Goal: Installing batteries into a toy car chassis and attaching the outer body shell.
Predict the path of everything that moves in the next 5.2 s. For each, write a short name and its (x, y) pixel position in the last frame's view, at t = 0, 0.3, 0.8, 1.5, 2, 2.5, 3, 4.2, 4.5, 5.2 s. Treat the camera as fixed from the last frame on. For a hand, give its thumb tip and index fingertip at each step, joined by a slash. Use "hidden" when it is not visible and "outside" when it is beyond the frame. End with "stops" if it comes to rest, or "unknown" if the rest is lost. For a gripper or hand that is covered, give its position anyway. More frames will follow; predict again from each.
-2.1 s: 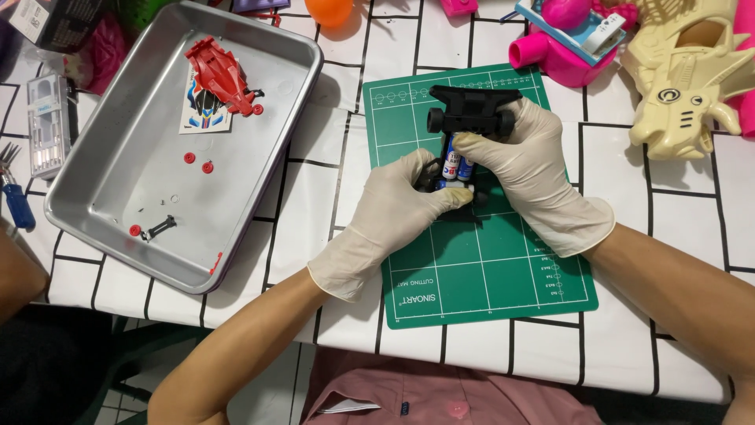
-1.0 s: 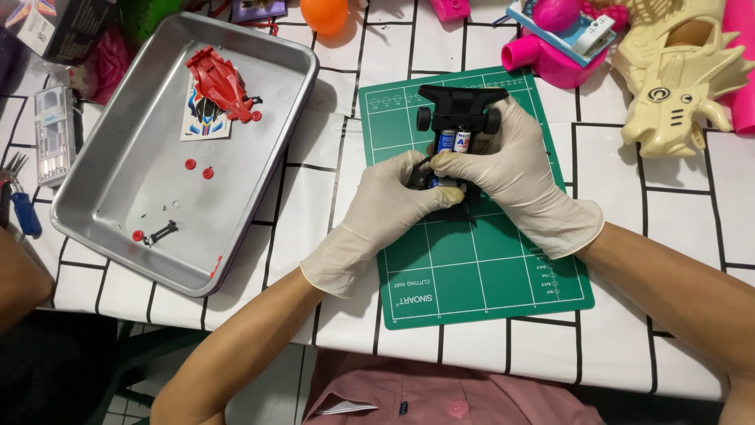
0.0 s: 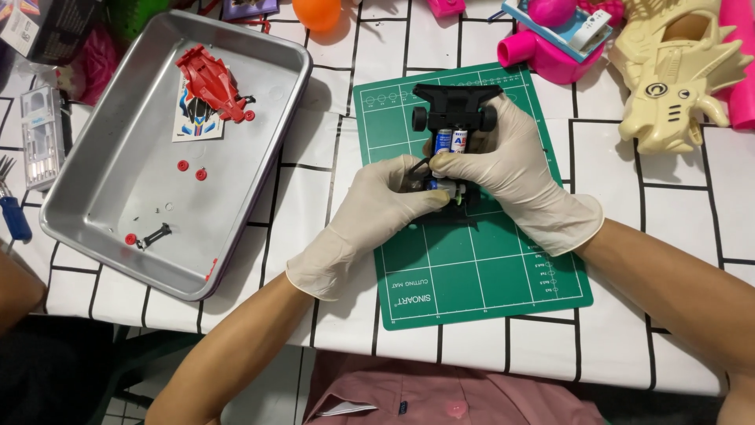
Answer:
black toy car chassis with batteries: (451, 146) (452, 149) (453, 150) (456, 143) (446, 131) (423, 116) (417, 119) (385, 137) (386, 138) (428, 169)
left hand: (454, 201)/(445, 182) (455, 204)/(447, 185) (453, 208)/(445, 185) (455, 202)/(453, 178) (433, 171)/(441, 156) (412, 143)/(420, 142) (416, 143)/(421, 135) (398, 131)/(397, 135) (401, 126)/(399, 128) (450, 183)/(442, 175)
right hand: (422, 168)/(446, 107) (425, 171)/(447, 108) (427, 164)/(450, 108) (429, 155)/(449, 94) (432, 138)/(445, 85) (433, 147)/(435, 98) (437, 150)/(434, 104) (390, 205)/(382, 169) (390, 202)/(386, 171) (452, 129)/(444, 111)

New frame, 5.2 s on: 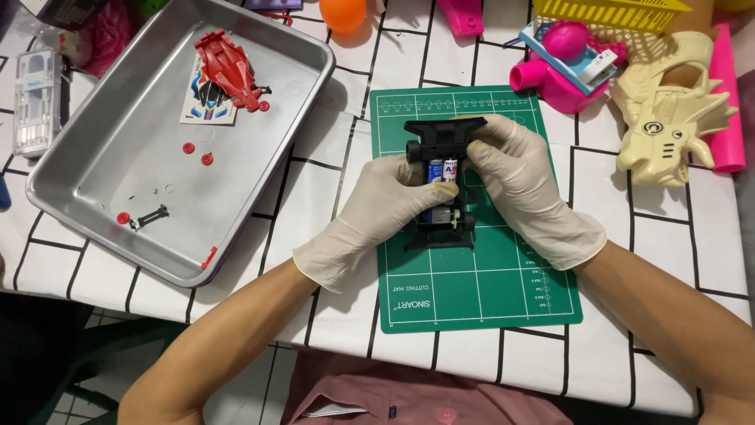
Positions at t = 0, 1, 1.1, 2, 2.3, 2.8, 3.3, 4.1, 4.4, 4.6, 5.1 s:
left hand: (466, 192)/(457, 184) (468, 205)/(459, 192) (468, 205)/(459, 192) (463, 210)/(454, 192) (466, 209)/(456, 193) (465, 206)/(456, 187) (460, 229)/(459, 185) (460, 229)/(448, 206) (459, 222)/(445, 202) (460, 221)/(442, 202) (464, 204)/(445, 184)
right hand: (469, 142)/(462, 124) (463, 149)/(465, 133) (461, 149)/(464, 133) (460, 155)/(461, 137) (462, 157)/(461, 137) (457, 159)/(455, 130) (472, 147)/(466, 132) (475, 148)/(472, 127) (450, 178)/(457, 128) (440, 204)/(451, 121) (442, 187)/(442, 137)

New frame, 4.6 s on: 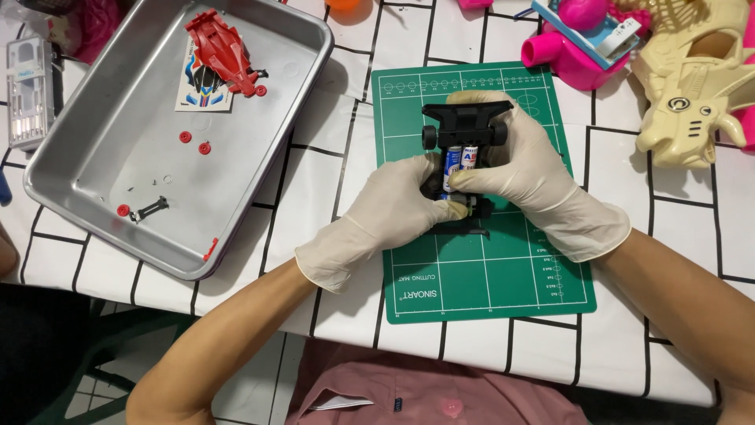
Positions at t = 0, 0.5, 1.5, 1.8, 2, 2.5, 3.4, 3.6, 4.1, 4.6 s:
black toy car chassis with batteries: (460, 165) (449, 147) (438, 125) (434, 120) (436, 119) (450, 135) stops
left hand: (467, 210)/(448, 189) (471, 191)/(451, 170) (455, 158)/(438, 140) (462, 156)/(444, 134) (468, 147)/(457, 127) (436, 141)/(440, 138) (469, 185)/(445, 139) (472, 181)/(446, 137) stops
right hand: (445, 192)/(456, 102) (447, 174)/(447, 120) (430, 185)/(440, 148) (428, 181)/(437, 141) (436, 182)/(442, 138) (431, 191)/(439, 140) (433, 182)/(446, 139) (434, 181)/(447, 136) (431, 176)/(442, 131) (426, 178)/(440, 129)

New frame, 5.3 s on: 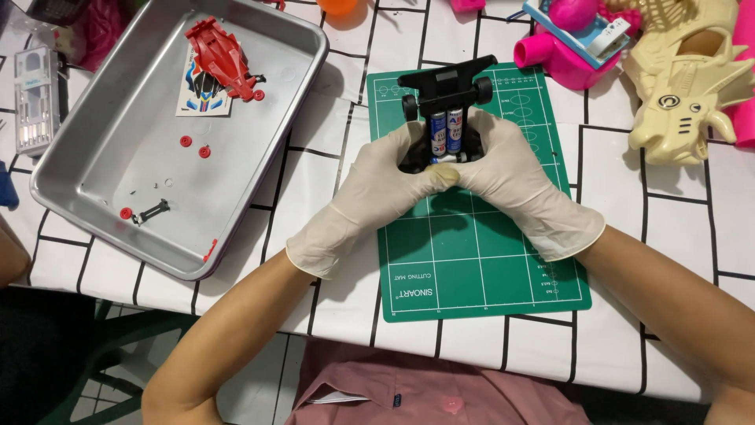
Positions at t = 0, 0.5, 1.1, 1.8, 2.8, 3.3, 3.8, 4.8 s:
black toy car chassis with batteries: (446, 128) (435, 127) (436, 133) (436, 138) (443, 156) stops
left hand: (462, 172)/(444, 136) (451, 140)/(446, 124) (453, 146)/(446, 132) (454, 153)/(449, 131) (478, 179)/(464, 168) stops
right hand: (418, 172)/(434, 124) (418, 179)/(423, 122) (415, 178)/(423, 109) (441, 158)/(448, 98) (477, 119)/(463, 108) (478, 119)/(463, 112) (479, 117)/(464, 114) (452, 134)/(453, 96)

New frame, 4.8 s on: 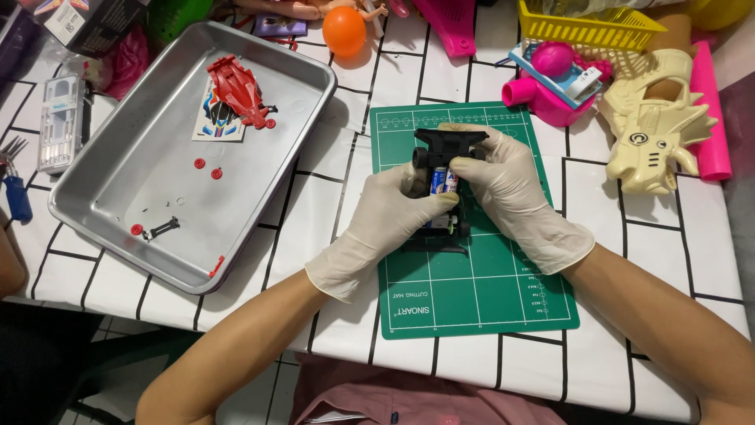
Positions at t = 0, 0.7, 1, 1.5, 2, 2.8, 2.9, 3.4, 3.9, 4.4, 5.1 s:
black toy car chassis with batteries: (444, 185) (446, 186) (445, 185) (443, 183) (423, 166) (422, 162) stops
left hand: (471, 199)/(457, 189) (468, 202)/(454, 193) (469, 203)/(455, 192) (470, 199)/(456, 189) (452, 170)/(435, 165) (446, 168)/(429, 168) (448, 167)/(429, 170) (448, 158)/(432, 153) (449, 166)/(430, 165) (446, 164)/(429, 164) (453, 166)/(434, 157)
right hand: (447, 162)/(448, 129) (434, 163)/(440, 135) (443, 155)/(443, 136) (461, 151)/(451, 135) (429, 196)/(432, 127) (409, 210)/(412, 152) (409, 208)/(413, 149) (414, 210)/(420, 149) (414, 211)/(421, 191) (415, 208)/(423, 193) (408, 208)/(416, 190)

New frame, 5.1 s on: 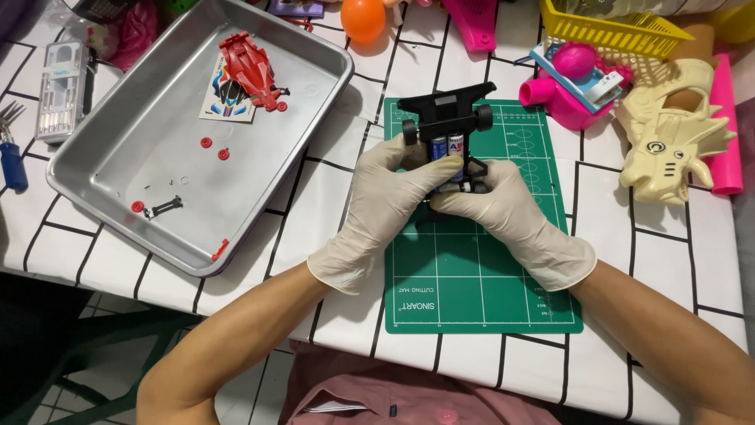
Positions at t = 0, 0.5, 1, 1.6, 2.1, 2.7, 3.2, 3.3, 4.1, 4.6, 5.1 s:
black toy car chassis with batteries: (447, 152) (453, 160) (457, 165) (450, 163) (452, 160) (452, 154) (456, 154) (456, 152) (455, 166) (451, 177) (453, 180)
left hand: (477, 161)/(456, 152) (480, 171)/(461, 164) (477, 180)/(452, 147) (470, 174)/(457, 161) (471, 169)/(455, 155) (451, 172)/(440, 158) (448, 183)/(439, 171) (448, 183)/(442, 161) (456, 182)/(449, 167) (467, 192)/(454, 169) (470, 189)/(453, 178)
right hand: (422, 202)/(432, 184) (424, 207)/(436, 183) (427, 202)/(440, 177) (426, 209)/(437, 183) (436, 207)/(447, 188) (446, 201)/(452, 181) (446, 198)/(449, 174) (445, 199)/(449, 174) (444, 210)/(443, 189) (428, 227)/(439, 216) (420, 224)/(437, 212)

